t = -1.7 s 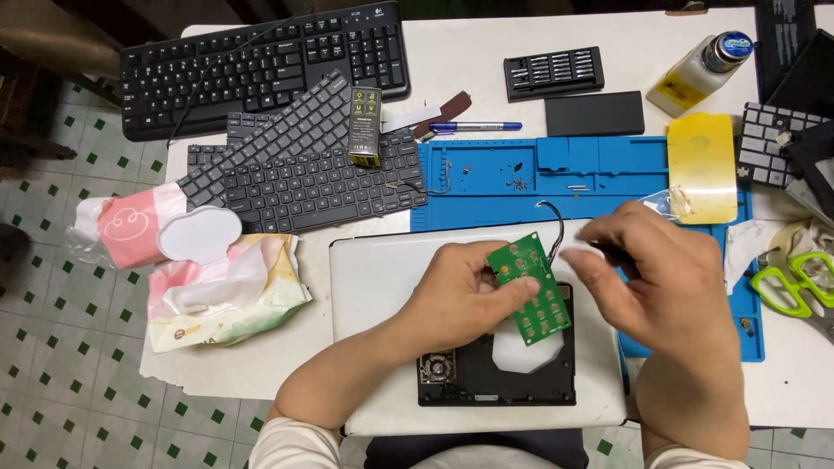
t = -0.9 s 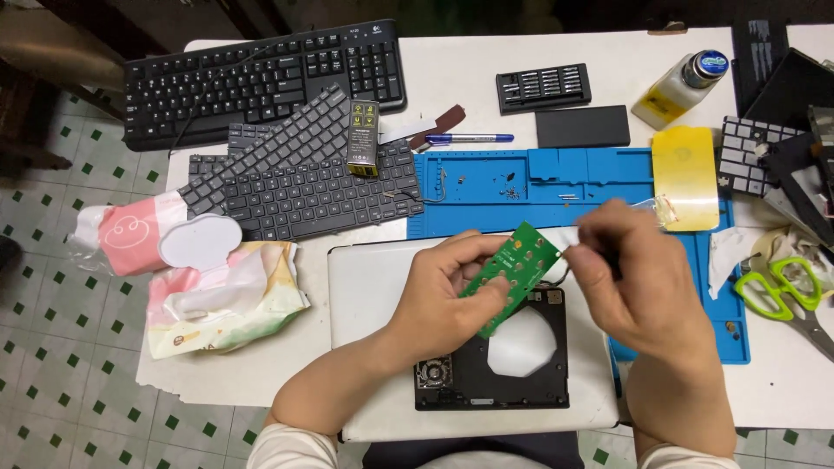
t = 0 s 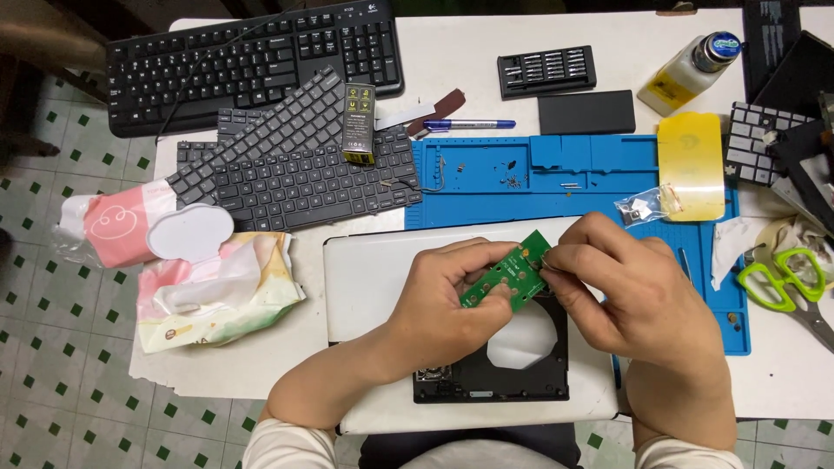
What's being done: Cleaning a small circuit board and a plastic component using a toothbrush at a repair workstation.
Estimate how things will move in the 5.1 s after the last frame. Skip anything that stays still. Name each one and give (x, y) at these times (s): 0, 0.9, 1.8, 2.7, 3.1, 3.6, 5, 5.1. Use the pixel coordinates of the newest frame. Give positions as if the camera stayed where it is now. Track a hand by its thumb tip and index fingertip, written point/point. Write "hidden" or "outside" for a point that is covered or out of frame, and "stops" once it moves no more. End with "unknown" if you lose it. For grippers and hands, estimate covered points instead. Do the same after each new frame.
green circuit board: (508, 275) (501, 265) (496, 268) (501, 262) (497, 265) (496, 277) (366, 388) (344, 388)
black curved tweezers: hidden hidden hidden hidden (540, 269) (686, 234) (661, 282) (661, 282)
left hand: (503, 290)/(532, 259) (499, 276)/(528, 254) (496, 281)/(524, 252) (494, 278)/(522, 247) (489, 272)/(515, 234) (495, 279)/(512, 240) (382, 410)/(360, 362) (359, 408)/(339, 367)
right hand: (553, 270)/(550, 262) (541, 262)/(542, 251) (540, 264)/(540, 252) (515, 266)/(536, 226) (524, 243)/(520, 240) (678, 244)/(675, 227) (763, 329)/(756, 341) (763, 326)/(757, 345)

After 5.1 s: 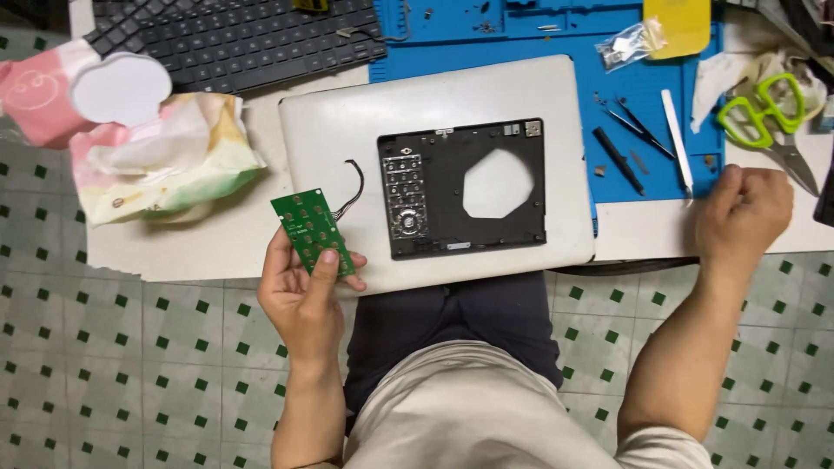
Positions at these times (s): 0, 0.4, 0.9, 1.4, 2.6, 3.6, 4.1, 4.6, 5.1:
green circuit board: (313, 234) (338, 238) (355, 236) (360, 234) (438, 234) (447, 262) (450, 264) (444, 270) (439, 267)
blue and white toothbrush: hidden hidden hidden hidden (564, 261) (547, 239) (570, 212) (533, 250) (556, 253)
left hand: (330, 250)/(306, 217) (353, 254)/(334, 224) (370, 253)/(353, 223) (374, 251)/(361, 222) (443, 267)/(444, 207) (447, 294)/(456, 234) (445, 297)/(457, 239) (439, 299)/(448, 230) (433, 300)/(445, 234)
right hand: (736, 167)/(729, 191) (716, 181)/(714, 201) (647, 206)/(660, 228) (595, 215)/(605, 196) (578, 283)/(577, 243) (576, 247)/(557, 242) (599, 223)/(585, 214) (554, 261)/(545, 252) (584, 262)/(568, 258)

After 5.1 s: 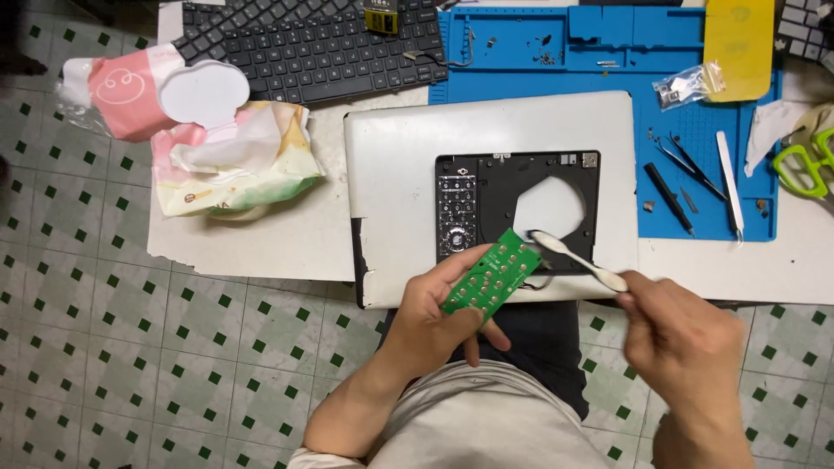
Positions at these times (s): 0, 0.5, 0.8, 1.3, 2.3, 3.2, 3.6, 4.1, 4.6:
green circuit board: (491, 279) (497, 284) (483, 280) (503, 292) (497, 293) (491, 294) (494, 297) (486, 280) (497, 287)
blue and white toothbrush: (605, 276) (608, 280) (617, 280) (595, 278) (640, 239) (597, 274) (600, 248) (568, 308) (586, 302)
left hand: (484, 311)/(498, 247) (491, 314)/(503, 254) (475, 314)/(486, 249) (506, 301)/(513, 267) (500, 303)/(508, 271) (496, 304)/(507, 272) (497, 306)/(507, 274) (484, 290)/(494, 253) (493, 295)/(507, 258)
right hand: (634, 288)/(617, 282) (624, 297)/(616, 284) (638, 293)/(629, 282) (612, 276)/(596, 270) (655, 240)/(643, 227) (626, 271)/(593, 257) (619, 249)/(606, 239) (585, 306)/(567, 295) (608, 298)/(591, 291)

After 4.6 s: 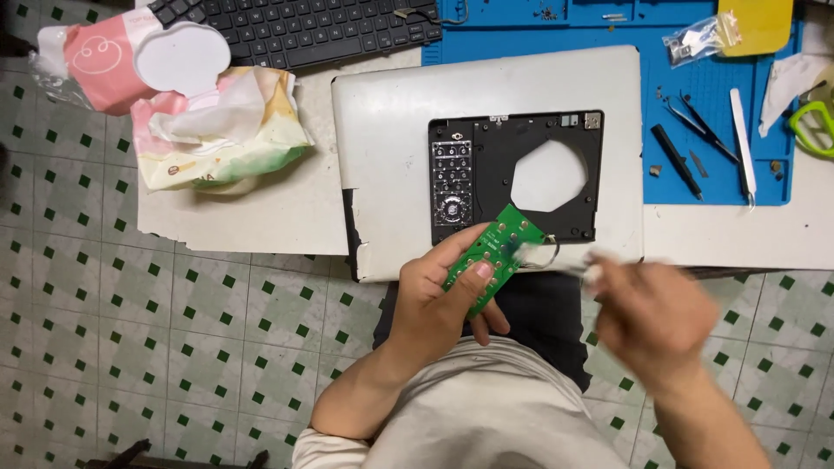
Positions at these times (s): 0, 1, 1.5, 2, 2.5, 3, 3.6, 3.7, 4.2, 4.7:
green circuit board: (493, 258) (506, 256) (505, 251) (505, 238) (520, 252) (517, 264) (530, 287) (531, 285) (537, 287) (533, 279)
blue and white toothbrush: (588, 272) (568, 283) (560, 279) (693, 225) (597, 199) (618, 246) (607, 242) (652, 213) (609, 257) (596, 257)
left hand: (488, 265)/(503, 228) (468, 248)/(508, 225) (449, 237)/(511, 225) (486, 234)/(502, 225) (511, 243)/(533, 286) (493, 253)/(545, 279) (514, 274)/(551, 297) (512, 276)/(562, 286) (510, 243)/(576, 271) (497, 232)/(569, 268)
right hand: (610, 268)/(592, 261) (587, 286)/(572, 274) (591, 281)/(572, 268) (697, 249)/(675, 226) (548, 223)/(547, 202) (622, 250)/(612, 234) (619, 237)/(620, 236) (664, 212)/(662, 202) (627, 241)/(619, 236) (619, 243)/(611, 243)

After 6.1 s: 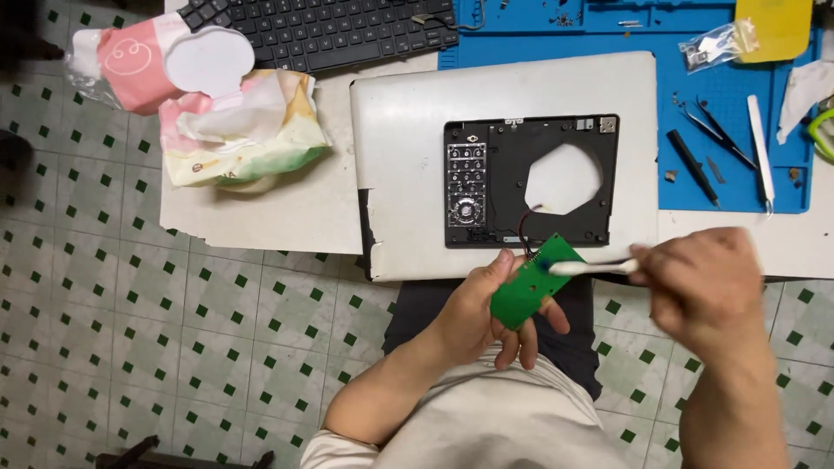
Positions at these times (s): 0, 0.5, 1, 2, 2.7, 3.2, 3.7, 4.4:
green circuit board: (536, 281) (538, 286) (534, 291) (397, 165) stops
black plastic panel with cutout: (530, 181) (530, 181) (530, 181) (539, 193) (539, 184) (574, 186) (578, 204) (574, 203)
blue and white toothbrush: (627, 267) (622, 274) (643, 264) (563, 120) (577, 116) (659, 241) (604, 310) (597, 309)
left hand: (508, 250)/(562, 279) (514, 257)/(568, 289) (508, 263)/(560, 297) (444, 193)/(425, 165) (462, 186)/(464, 188) (480, 192)/(490, 184) (465, 213)/(459, 186) (483, 218)/(483, 194)
right hand: (642, 260)/(631, 266) (633, 270)/(630, 266) (652, 260)/(647, 261) (579, 155)/(567, 134) (577, 151)/(567, 119) (654, 206)/(655, 203) (620, 258)/(615, 268) (617, 253)/(608, 260)

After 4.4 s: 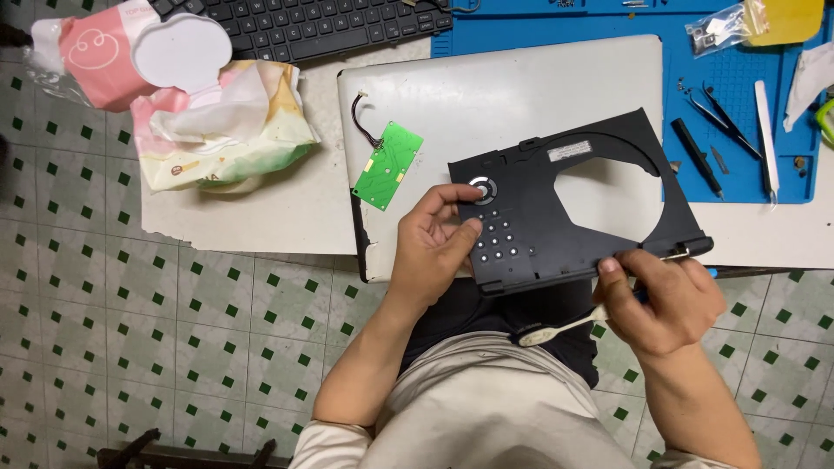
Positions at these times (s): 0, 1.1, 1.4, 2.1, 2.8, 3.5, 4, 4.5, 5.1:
black plastic panel with cutout: (573, 205) (544, 130) (544, 137) (536, 139) (542, 158) (544, 160) (542, 158) (546, 155) (538, 166)
blue and white toothbrush: (597, 315) (569, 13) (565, 23) (500, 152) (489, 123) (509, 109) (669, 53) (725, 154) (710, 194)
silver plastic button pad: hidden (477, 146) (478, 150) (479, 168) (481, 172) (486, 168) (560, 108) (615, 179) (607, 210)
left hand: (479, 221)/(478, 197) (449, 140)/(455, 161) (446, 142)/(458, 164) (449, 168)/(463, 177) (444, 159)/(458, 175) (448, 156)/(456, 172) (449, 155)/(457, 174) (446, 155)/(453, 174) (443, 166)/(449, 180)
right hand: (617, 257)/(608, 265) (572, 62)/(569, 44) (562, 71)/(567, 58) (512, 147)/(492, 112) (518, 132)/(507, 115) (499, 136)/(520, 118) (607, 79)/(622, 78) (662, 156)/(677, 142) (652, 192)/(661, 179)

